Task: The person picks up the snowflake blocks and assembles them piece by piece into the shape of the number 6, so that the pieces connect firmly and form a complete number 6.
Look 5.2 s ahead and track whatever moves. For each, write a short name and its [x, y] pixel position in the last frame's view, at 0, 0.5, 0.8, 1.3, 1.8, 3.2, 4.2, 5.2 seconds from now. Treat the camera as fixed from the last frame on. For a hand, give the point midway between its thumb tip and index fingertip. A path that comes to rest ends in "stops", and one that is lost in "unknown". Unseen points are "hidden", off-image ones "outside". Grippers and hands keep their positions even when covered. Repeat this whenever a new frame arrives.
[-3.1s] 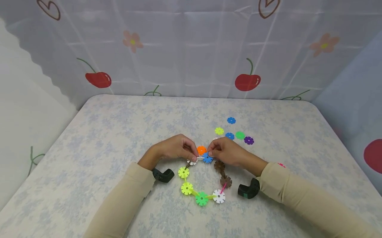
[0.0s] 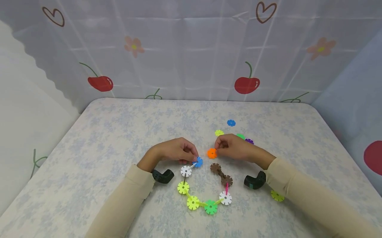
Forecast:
orange snowflake block: [212, 153] [211, 159] [208, 159] [208, 160] stops
right hand: [218, 152] [216, 159] [213, 160] [213, 160] [212, 163] [212, 160] [224, 165] [222, 165]

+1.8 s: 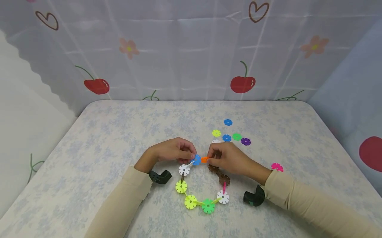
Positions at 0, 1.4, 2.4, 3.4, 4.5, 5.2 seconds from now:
right hand: [209, 162] [209, 159] [222, 164] [219, 164] [216, 162] [217, 161]

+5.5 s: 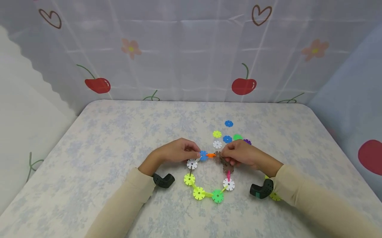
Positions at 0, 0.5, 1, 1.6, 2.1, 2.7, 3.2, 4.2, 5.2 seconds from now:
multicolored snowflake block assembly: [209, 177] [218, 175] [216, 174] [216, 174] [216, 175] [216, 175] [216, 175] [214, 177] [211, 181]
blue snowflake block: [203, 156] [212, 154] [208, 154] [208, 155] [209, 155] [209, 156] [209, 155] [208, 156] [205, 159]
orange snowflake block: [211, 155] [221, 155] [217, 155] [217, 155] [217, 155] [217, 156] [217, 155] [216, 157] [214, 160]
purple snowflake block: [248, 141] [247, 143] [246, 143] [243, 146] [219, 147] [215, 150] [214, 150] [213, 152] [211, 154]
left hand: [202, 157] [207, 161] [203, 160] [204, 152] [210, 153] [209, 153] [209, 152] [209, 153] [207, 156]
right hand: [226, 157] [239, 152] [250, 144] [247, 144] [225, 147] [220, 150] [220, 150] [218, 153] [236, 140]

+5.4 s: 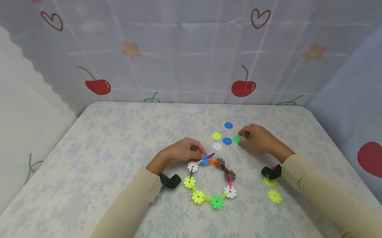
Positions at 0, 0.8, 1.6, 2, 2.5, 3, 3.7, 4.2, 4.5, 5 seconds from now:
blue snowflake block: [205, 160] [203, 160] [203, 160] [203, 160] [203, 161] [203, 161] [202, 162] [196, 165] stops
orange snowflake block: [214, 161] [211, 161] [211, 161] [211, 161] [211, 161] [210, 162] [210, 164] [204, 164] stops
purple snowflake block: [211, 155] [208, 156] [209, 155] [209, 155] [208, 156] [208, 157] [207, 158] [200, 159] stops
green snowflake block: [238, 139] [237, 140] [218, 151] [215, 151] [214, 152] [214, 153] [213, 154] [205, 154] stops
left hand: [206, 157] [204, 157] [204, 158] [204, 158] [204, 158] [205, 158] [203, 160] [197, 160] [197, 160] [201, 153]
right hand: [240, 140] [240, 139] [222, 148] [219, 149] [218, 150] [218, 151] [226, 143] [229, 141] [231, 142] [228, 143]

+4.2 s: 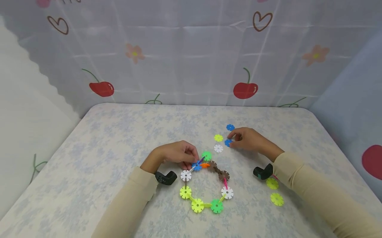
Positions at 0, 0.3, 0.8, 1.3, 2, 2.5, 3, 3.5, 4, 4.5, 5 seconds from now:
blue snowflake block: [229, 142] [230, 145] [224, 147] [216, 153] [212, 153] stops
left hand: [198, 162] [198, 162] [202, 155] stops
right hand: [230, 143] [232, 144] [229, 145] [219, 151] [215, 152] stops

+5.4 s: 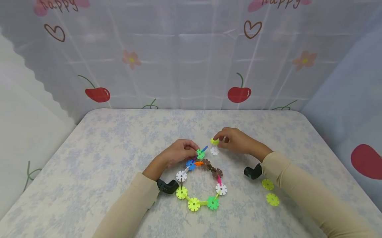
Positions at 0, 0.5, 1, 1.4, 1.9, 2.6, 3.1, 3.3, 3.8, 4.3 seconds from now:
blue snowflake block: [205, 149] [203, 149] [203, 149] [203, 150] [203, 151] [202, 152] [196, 147] stops
white snowflake block: [214, 151] [215, 151] [212, 145] [210, 145] [208, 147] [206, 148] [200, 142] stops
right hand: [217, 145] [217, 152] [216, 144] [213, 144] [212, 145] [211, 146] [224, 135] [228, 132] [228, 130] [231, 132]

